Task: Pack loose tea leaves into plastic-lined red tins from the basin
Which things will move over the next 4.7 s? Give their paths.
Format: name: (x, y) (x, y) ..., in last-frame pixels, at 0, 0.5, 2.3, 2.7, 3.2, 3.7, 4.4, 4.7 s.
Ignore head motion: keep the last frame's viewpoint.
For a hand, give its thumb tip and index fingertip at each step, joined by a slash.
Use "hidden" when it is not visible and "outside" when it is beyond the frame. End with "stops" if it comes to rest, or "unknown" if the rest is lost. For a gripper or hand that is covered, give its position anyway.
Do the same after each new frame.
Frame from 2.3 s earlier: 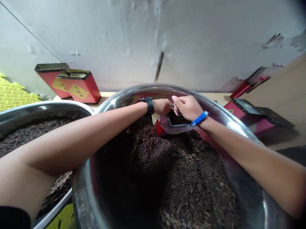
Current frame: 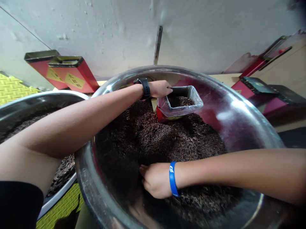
handful of dark tea leaves: hidden hidden hidden hidden hidden (152, 163) (164, 124) (161, 125)
right hand: (148, 190)/(146, 183) (158, 195)/(158, 191) (149, 174)/(126, 163) (141, 173)/(122, 152) (138, 180)/(143, 179) (137, 151)/(148, 160) (154, 109)/(160, 122) (158, 106)/(155, 118)

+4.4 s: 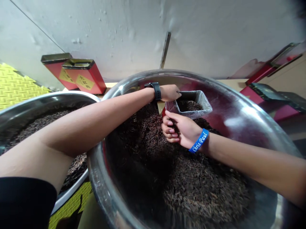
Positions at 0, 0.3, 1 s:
handful of dark tea leaves: (174, 128) (171, 128) (201, 87)
right hand: (164, 112)/(170, 125) (168, 109)/(165, 122) (206, 66)/(202, 80)

